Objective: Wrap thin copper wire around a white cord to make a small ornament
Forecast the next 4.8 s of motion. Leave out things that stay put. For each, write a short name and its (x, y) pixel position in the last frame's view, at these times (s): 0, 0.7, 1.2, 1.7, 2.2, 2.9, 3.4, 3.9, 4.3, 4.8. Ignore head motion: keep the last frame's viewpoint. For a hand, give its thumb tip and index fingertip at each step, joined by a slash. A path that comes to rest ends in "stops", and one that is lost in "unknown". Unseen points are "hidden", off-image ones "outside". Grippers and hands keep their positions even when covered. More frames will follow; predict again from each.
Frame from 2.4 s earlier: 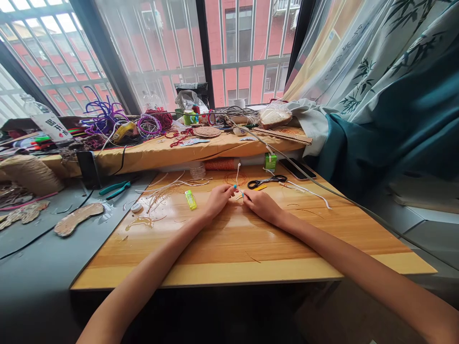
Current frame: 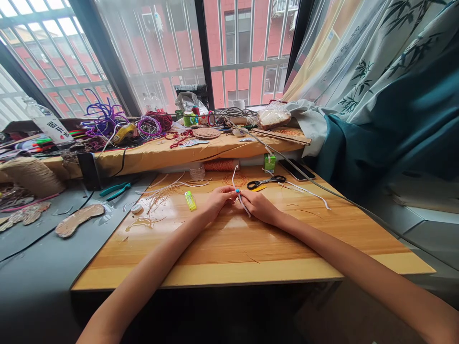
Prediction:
left hand: (240, 192)/(240, 194) (238, 190)/(235, 193) (237, 190)/(235, 191) (239, 191)/(239, 191) (239, 191)/(235, 194) (238, 190)/(236, 195) (238, 191)/(236, 196) (237, 187)/(235, 192) (229, 184)/(226, 177) (234, 192)/(236, 191)

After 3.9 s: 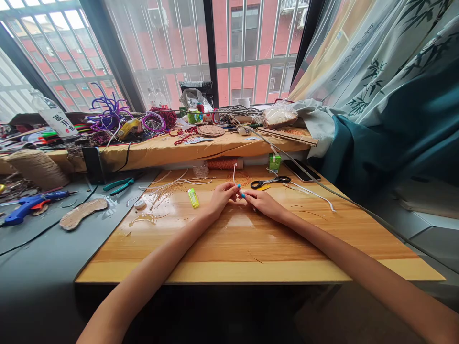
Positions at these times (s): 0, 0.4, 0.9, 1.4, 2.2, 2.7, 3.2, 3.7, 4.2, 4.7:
short white cord: (237, 188) (242, 188) (242, 191) (243, 191) (242, 193) (244, 193) (244, 194) stops
left hand: (241, 186)/(240, 191) (233, 183)/(230, 175) (238, 191)/(241, 190) (240, 190)/(242, 197) (244, 190)/(245, 187) (246, 191)/(244, 189) (246, 192)/(246, 189) (247, 194)/(244, 193) (244, 193)/(243, 195) (243, 195)/(242, 196)

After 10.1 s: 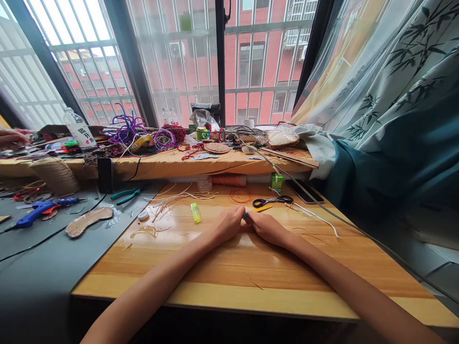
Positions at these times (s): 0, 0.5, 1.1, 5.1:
right hand: (250, 220)/(248, 226) (247, 218)/(249, 225) (246, 216)/(246, 221) outside

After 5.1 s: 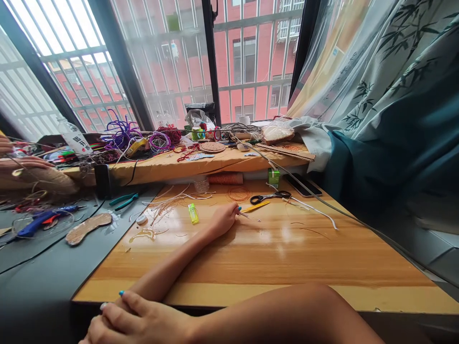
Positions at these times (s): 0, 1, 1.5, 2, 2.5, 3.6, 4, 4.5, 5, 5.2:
short white cord: (245, 216) (255, 225) stops
left hand: (236, 209)/(237, 215) (244, 220)/(243, 223) stops

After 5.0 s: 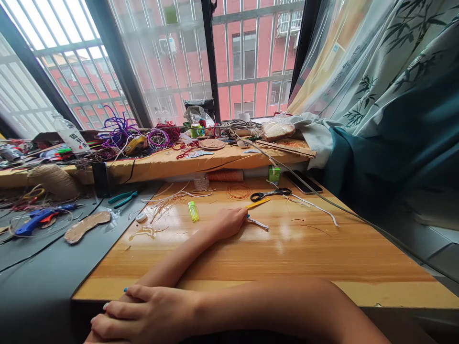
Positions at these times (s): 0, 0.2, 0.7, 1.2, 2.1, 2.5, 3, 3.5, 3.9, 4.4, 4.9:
short white cord: (257, 223) (257, 223) (257, 223) (257, 223) (257, 223) (257, 223) (230, 188) (232, 188) (229, 188) (255, 176) (257, 180)
left hand: (246, 217)/(243, 220) (247, 217)/(244, 220) (247, 217)/(243, 220) (247, 218)/(243, 220) (247, 218)/(243, 220) (247, 218)/(244, 220) (220, 193)/(225, 198) (231, 196)/(233, 202) (232, 199)/(233, 198) (226, 194)/(227, 195) (232, 187)/(234, 186)
right hand: outside outside outside outside (114, 343)/outside (118, 341)/outside (220, 202)/(214, 197) (232, 190)/(227, 194) (230, 194)/(227, 198) (258, 180)/(257, 177) (260, 178)/(256, 178)

